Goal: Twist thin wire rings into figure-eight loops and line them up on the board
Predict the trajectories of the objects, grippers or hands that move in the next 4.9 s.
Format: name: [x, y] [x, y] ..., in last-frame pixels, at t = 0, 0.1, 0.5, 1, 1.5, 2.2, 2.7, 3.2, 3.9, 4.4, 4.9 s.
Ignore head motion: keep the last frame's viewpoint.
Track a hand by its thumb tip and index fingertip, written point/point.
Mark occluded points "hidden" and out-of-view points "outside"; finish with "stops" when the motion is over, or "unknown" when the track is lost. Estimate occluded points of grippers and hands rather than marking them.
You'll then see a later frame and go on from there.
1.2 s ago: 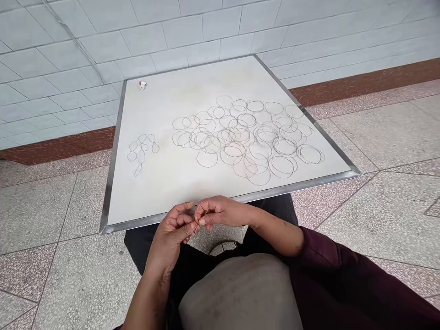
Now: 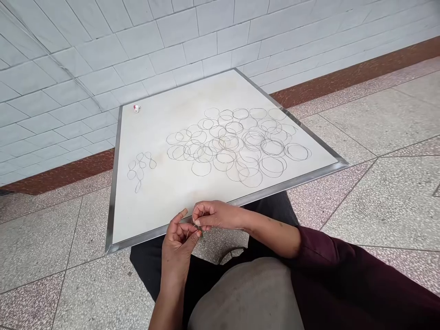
thin wire ring twisted into a figure-eight: [197, 227] [197, 228] [198, 228] [198, 228] [196, 229] [197, 228] [193, 229] [189, 224] [181, 226] stops
left hand: [201, 229]/[187, 210] [202, 229]/[186, 210] [201, 229]/[189, 211] [199, 229]/[188, 212] [199, 232]/[188, 211] [198, 231]/[184, 212] [195, 230]/[182, 213] [185, 226]/[182, 216] [180, 225]/[171, 215] stops
right hand: [194, 226]/[196, 222] [194, 225]/[196, 223] [195, 225]/[197, 226] [196, 227]/[197, 227] [198, 229]/[200, 232] [193, 221]/[195, 221] [192, 225]/[192, 226] [193, 226]/[192, 226] [184, 226]/[180, 218] [184, 229]/[177, 224] [184, 230]/[175, 220]

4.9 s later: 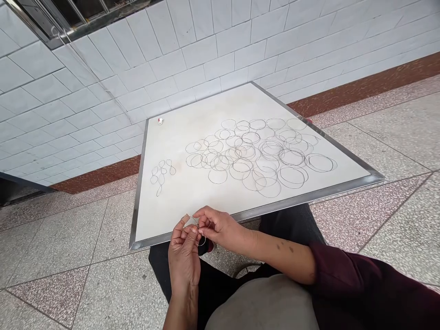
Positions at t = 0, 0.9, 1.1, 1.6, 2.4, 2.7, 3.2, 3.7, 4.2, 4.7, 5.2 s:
thin wire ring twisted into a figure-eight: [197, 229] [199, 237] [200, 238] [201, 236] [200, 236] [201, 236] stops
right hand: [201, 233]/[193, 222] [201, 237]/[196, 235] [201, 238]/[197, 235] [204, 235]/[201, 233] [207, 237]/[199, 237] [208, 239]/[200, 233] [209, 237]/[201, 236] [209, 234]/[200, 234] [204, 234]/[203, 237] [208, 234]/[204, 236] [208, 233]/[207, 238]

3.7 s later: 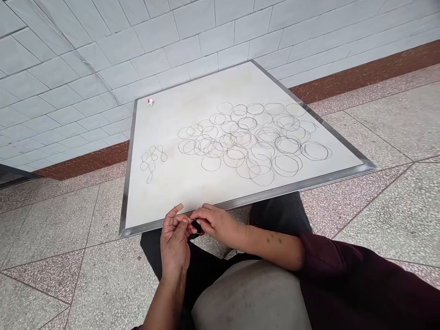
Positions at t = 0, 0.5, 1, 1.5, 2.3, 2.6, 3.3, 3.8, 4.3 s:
thin wire ring twisted into a figure-eight: [192, 224] [194, 224] [193, 223] [194, 223] [196, 236] [197, 237] [200, 234] stops
left hand: [188, 216]/[181, 207] [190, 218]/[185, 207] [191, 217]/[183, 208] [192, 217]/[183, 207] [196, 223]/[186, 203] [196, 227]/[186, 206] [198, 229]/[190, 211] stops
right hand: [200, 222]/[191, 222] [194, 222]/[194, 225] [198, 222]/[195, 224] [199, 221]/[197, 225] [195, 233]/[191, 222] [195, 231]/[191, 223] [197, 236]/[195, 231] stops

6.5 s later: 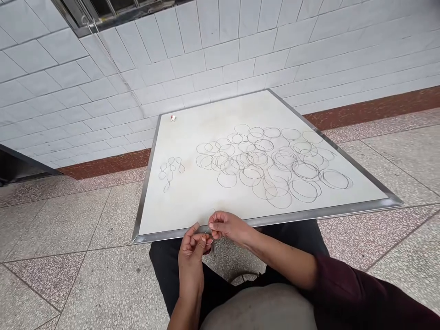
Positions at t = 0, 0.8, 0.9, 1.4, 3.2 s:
thin wire ring twisted into a figure-eight: [207, 235] [184, 197] [182, 194] [177, 186] [176, 181]
left hand: [205, 236]/[198, 226] [182, 198]/[177, 193] [180, 195]/[176, 190] [176, 189]/[172, 186] [178, 230]/[186, 223]
right hand: [207, 226]/[210, 224] [186, 187]/[186, 186] [184, 185]/[185, 181] [180, 180]/[179, 177] [250, 264]/[245, 261]

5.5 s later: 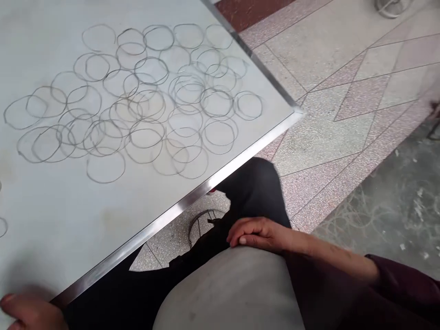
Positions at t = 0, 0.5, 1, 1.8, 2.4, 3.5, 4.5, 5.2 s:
thin wire ring: hidden hidden hidden [196, 161] [210, 140] [167, 154] [151, 202] [119, 193]
thin dark wire ring: hidden hidden hidden hidden hidden hidden [134, 205] [131, 222]
right hand: [240, 236]/[230, 241] [239, 240]/[218, 251] [240, 235]/[223, 245] [213, 166]/[208, 172] [216, 125]/[219, 124] [172, 135]/[178, 137] [172, 179]/[175, 180] [145, 162]/[154, 161]

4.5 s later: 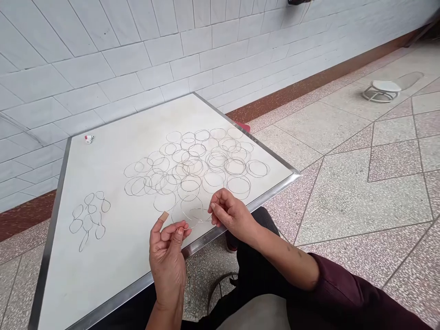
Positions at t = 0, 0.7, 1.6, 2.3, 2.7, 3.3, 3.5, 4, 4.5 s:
thin wire ring: [198, 218] [182, 211] [169, 219] [164, 219] [164, 218] [177, 214] [180, 214] [179, 234] [181, 270]
thin dark wire ring: [197, 210] [192, 222] [185, 222] [177, 220] [175, 219] [176, 224] stops
left hand: [179, 226]/[165, 213] [165, 223]/[152, 212] [156, 229]/[150, 221] [152, 229]/[145, 222] [152, 229]/[145, 222] [155, 228]/[148, 221] [160, 227]/[154, 220] [156, 231]/[168, 227] [162, 272]/[167, 274]
right hand: [211, 206]/[212, 207] [198, 195]/[201, 197] [197, 205]/[199, 203] [192, 206]/[193, 206] [194, 203]/[197, 205] [198, 200]/[200, 201] [198, 202]/[200, 202] [193, 226]/[193, 223] [189, 247]/[186, 247]

